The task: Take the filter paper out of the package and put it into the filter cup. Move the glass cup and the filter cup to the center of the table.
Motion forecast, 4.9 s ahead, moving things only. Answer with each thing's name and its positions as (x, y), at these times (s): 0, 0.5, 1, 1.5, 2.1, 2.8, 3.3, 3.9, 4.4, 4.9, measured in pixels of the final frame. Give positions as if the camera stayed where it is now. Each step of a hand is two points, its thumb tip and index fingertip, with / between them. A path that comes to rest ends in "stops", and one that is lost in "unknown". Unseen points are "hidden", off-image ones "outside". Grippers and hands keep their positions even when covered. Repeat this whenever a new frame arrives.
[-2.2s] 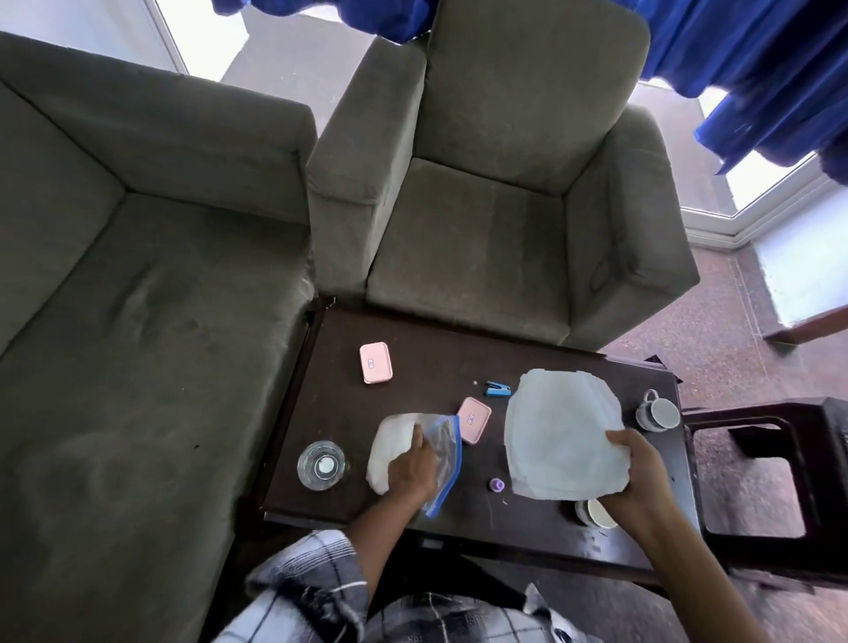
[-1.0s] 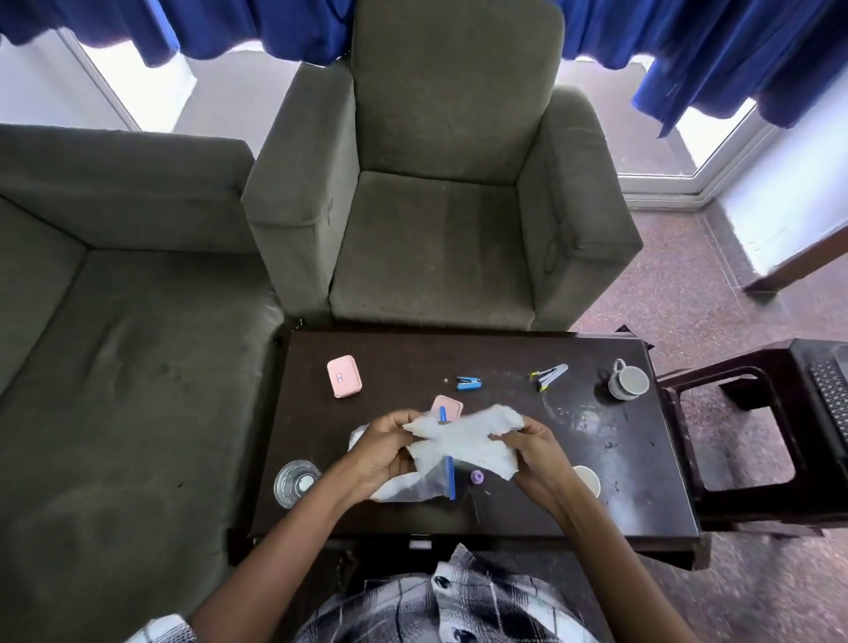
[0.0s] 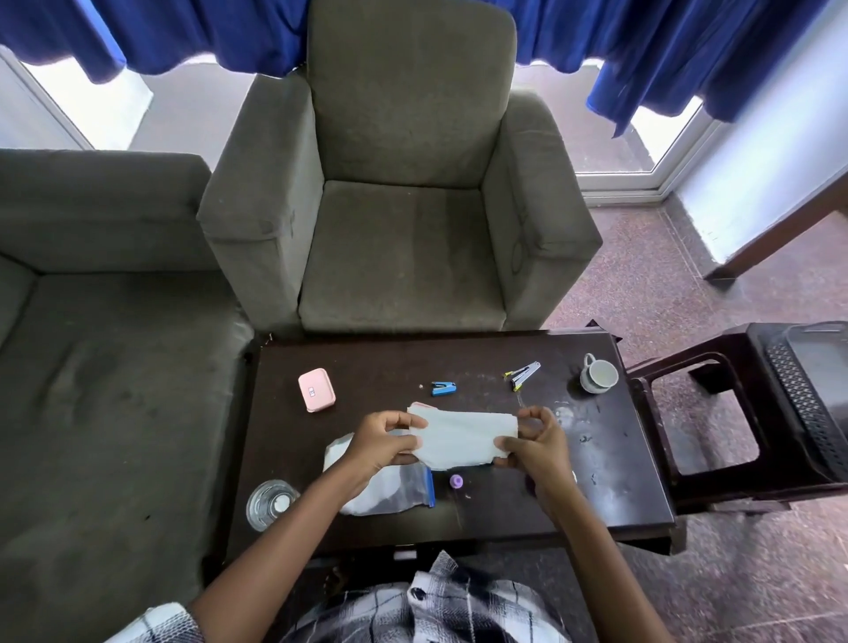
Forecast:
white filter paper: (462, 437) (524, 432) (500, 441) (501, 440) (501, 440) (501, 440) (485, 440) (455, 350) (446, 358) (446, 357)
clear glass cup: (272, 505) (272, 505) (272, 505) (272, 505) (274, 500) (328, 417) (383, 375) (407, 354) (417, 355) (413, 357)
black filter cup: hidden (489, 441) (489, 441) (489, 441) (489, 441) (489, 441) (483, 440) (454, 355) (448, 362) (448, 362)
left hand: (419, 441)/(426, 426) (450, 418)/(462, 413) (425, 432)/(440, 428) (382, 466)/(391, 462) (289, 529)/(287, 475) (329, 441)/(341, 398) (384, 392)/(395, 359) (405, 367)/(416, 338) (418, 368)/(427, 340) (420, 373)/(403, 334)
right hand: (498, 444)/(516, 421) (558, 435)/(551, 425) (521, 438)/(515, 433) (490, 477)/(489, 479) (390, 524)/(385, 532) (458, 494)/(470, 470) (497, 471)/(495, 424) (444, 363)/(469, 330) (437, 369)/(458, 334) (438, 365)/(459, 331)

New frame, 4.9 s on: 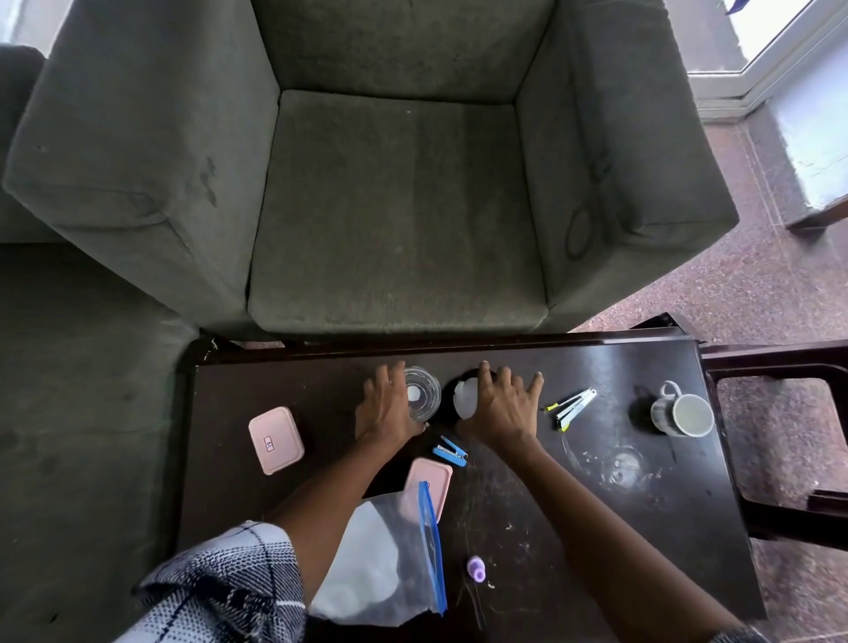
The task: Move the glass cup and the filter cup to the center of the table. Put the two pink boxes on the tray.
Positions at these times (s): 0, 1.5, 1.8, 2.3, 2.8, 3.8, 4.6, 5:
white filter paper: (465, 398) (481, 407) stops
pink lidded box: (276, 440) (259, 433) (277, 442) (290, 484) outside outside outside outside
pink lidded box: (427, 489) (427, 489) (426, 487) (501, 502) outside outside outside outside
left hand: (425, 425)/(400, 361) (278, 442)/(239, 444) (282, 463)/(273, 466) (283, 505)/(269, 515) outside/(463, 619) outside outside outside
right hand: (454, 418)/(486, 359) (451, 520)/(453, 517) (437, 509)/(430, 515) (511, 529)/(507, 541) outside outside outside outside

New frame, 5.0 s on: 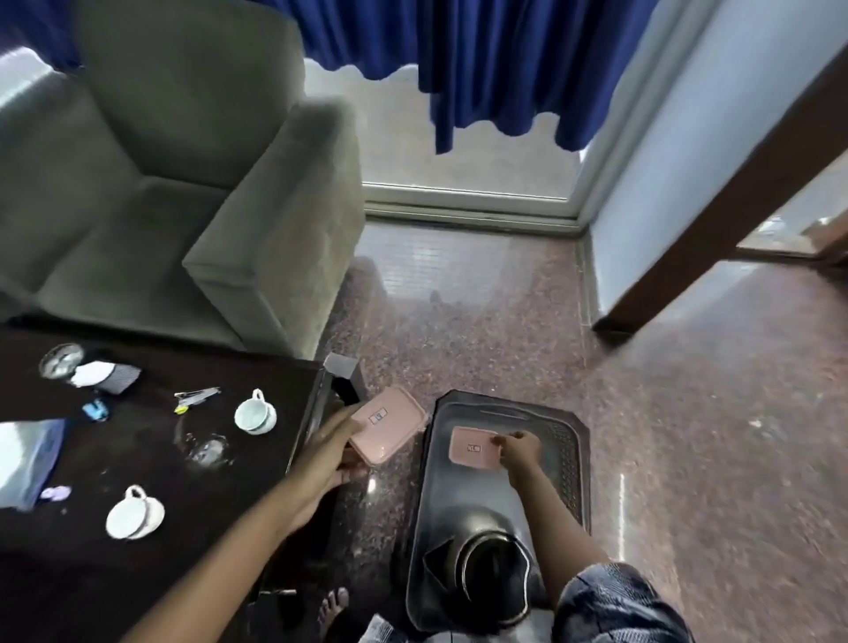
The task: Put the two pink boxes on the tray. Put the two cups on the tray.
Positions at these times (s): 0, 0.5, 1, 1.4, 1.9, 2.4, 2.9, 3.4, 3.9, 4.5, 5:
pink lidded box: (386, 424) (379, 454) (427, 471) (464, 482) (461, 473) stops
white mug: (134, 516) (134, 516) (134, 516) (134, 516) (134, 516) (134, 516) (134, 516) (134, 516) (134, 516) (129, 515) outside
left hand: (363, 423)/(377, 407) (355, 455)/(365, 438) (410, 449)/(413, 440) (413, 480)/(420, 473) (396, 494)/(404, 486) (370, 511)/(379, 501) outside outside outside outside outside
right hand: (488, 443)/(501, 441) (489, 432)/(486, 424) (446, 471)/(445, 467) (488, 492)/(488, 489) (485, 486)/(483, 485) (471, 459)/(470, 454) (159, 630)/(149, 633) (47, 637)/outside (118, 538)/(115, 541) (140, 520)/(145, 513) outside

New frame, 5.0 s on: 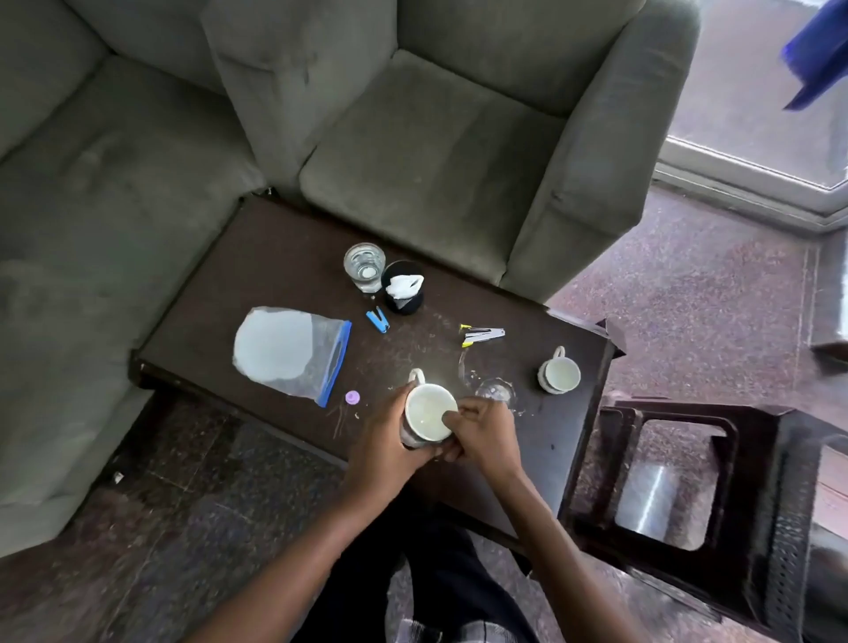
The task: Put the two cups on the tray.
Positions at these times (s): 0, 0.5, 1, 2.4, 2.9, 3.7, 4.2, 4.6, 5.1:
white mug: (428, 412) (460, 391) (448, 380) outside outside outside outside outside outside
white mug: (559, 374) (556, 371) (543, 376) outside outside outside outside stops
left hand: (448, 445)/(422, 378) (477, 423)/(456, 366) (471, 410)/(447, 360) outside outside outside outside outside outside
right hand: (450, 423)/(438, 422) (555, 381)/(561, 354) (538, 382)/(548, 357) outside outside outside outside outside outside

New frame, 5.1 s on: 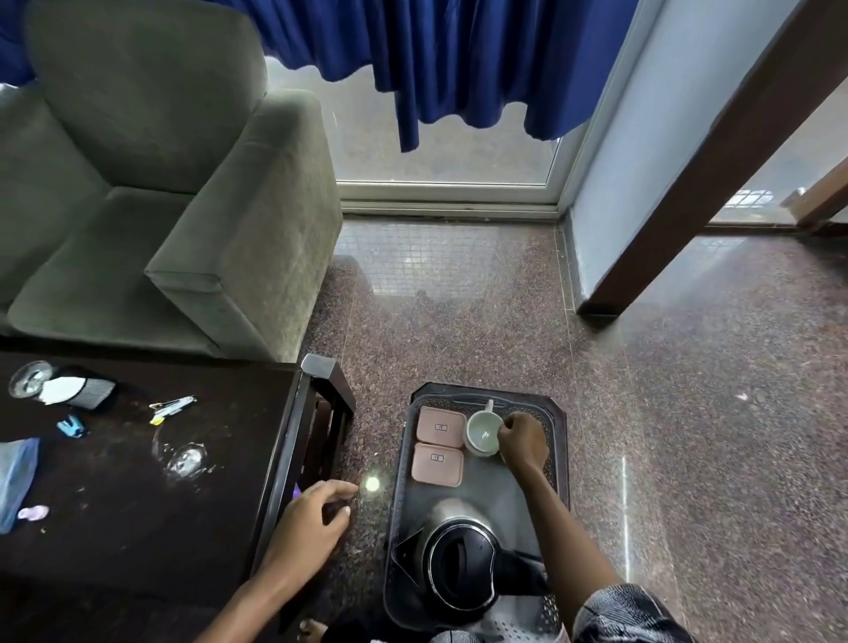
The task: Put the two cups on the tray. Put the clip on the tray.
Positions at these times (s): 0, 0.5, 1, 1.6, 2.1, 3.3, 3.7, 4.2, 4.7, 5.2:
left hand: (348, 510)/(365, 491) (344, 519)/(361, 504) (345, 523)/(362, 507) (357, 524)/(374, 509) (357, 510)/(375, 496) (348, 487)/(364, 474) (106, 619)/(121, 593) outside outside outside
right hand: (506, 433)/(498, 437) (503, 433)/(499, 434) (505, 434)/(501, 435) (504, 467)/(493, 438) (501, 461)/(494, 446) (429, 462)/(422, 452) (137, 602)/(129, 606) outside (59, 456)/(65, 464) (143, 426)/(149, 411)

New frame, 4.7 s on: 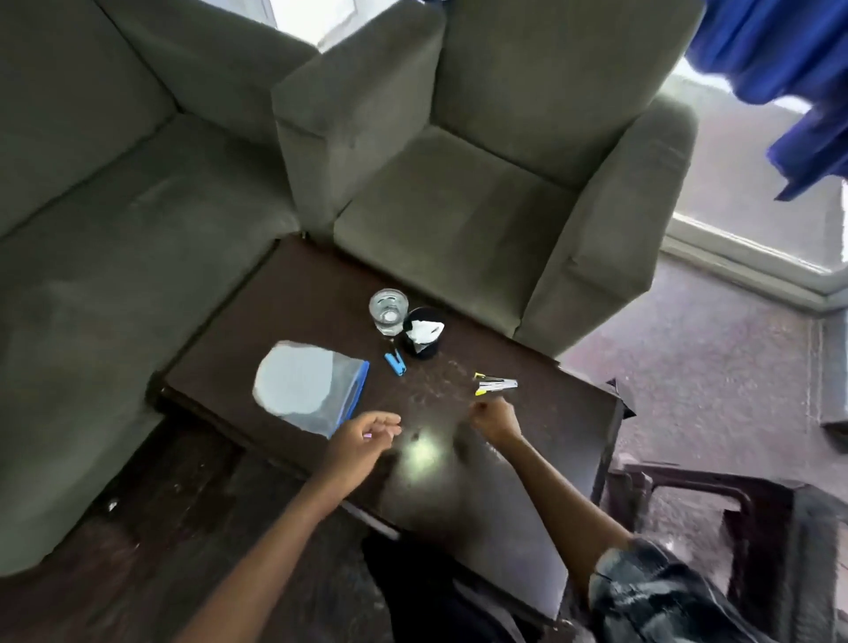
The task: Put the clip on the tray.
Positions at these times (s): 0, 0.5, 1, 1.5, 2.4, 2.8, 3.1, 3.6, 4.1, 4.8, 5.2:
white and yellow sachets: (496, 384) (502, 394) (374, 385) (323, 376) (343, 407) (462, 541) outside outside outside outside outside
blue clip: (395, 362) (395, 362) (395, 362) (393, 361) (458, 462) outside outside outside outside outside outside
left hand: (396, 435)/(404, 424) (377, 390)/(388, 377) (388, 389)/(386, 370) (335, 374)/(333, 381) (342, 417)/(353, 418) (454, 586)/(484, 564) outside outside outside outside outside
right hand: (478, 419)/(475, 426) (481, 396)/(479, 380) (370, 369)/(375, 377) (393, 379)/(386, 351) (443, 475)/(458, 440) outside outside outside outside outside outside

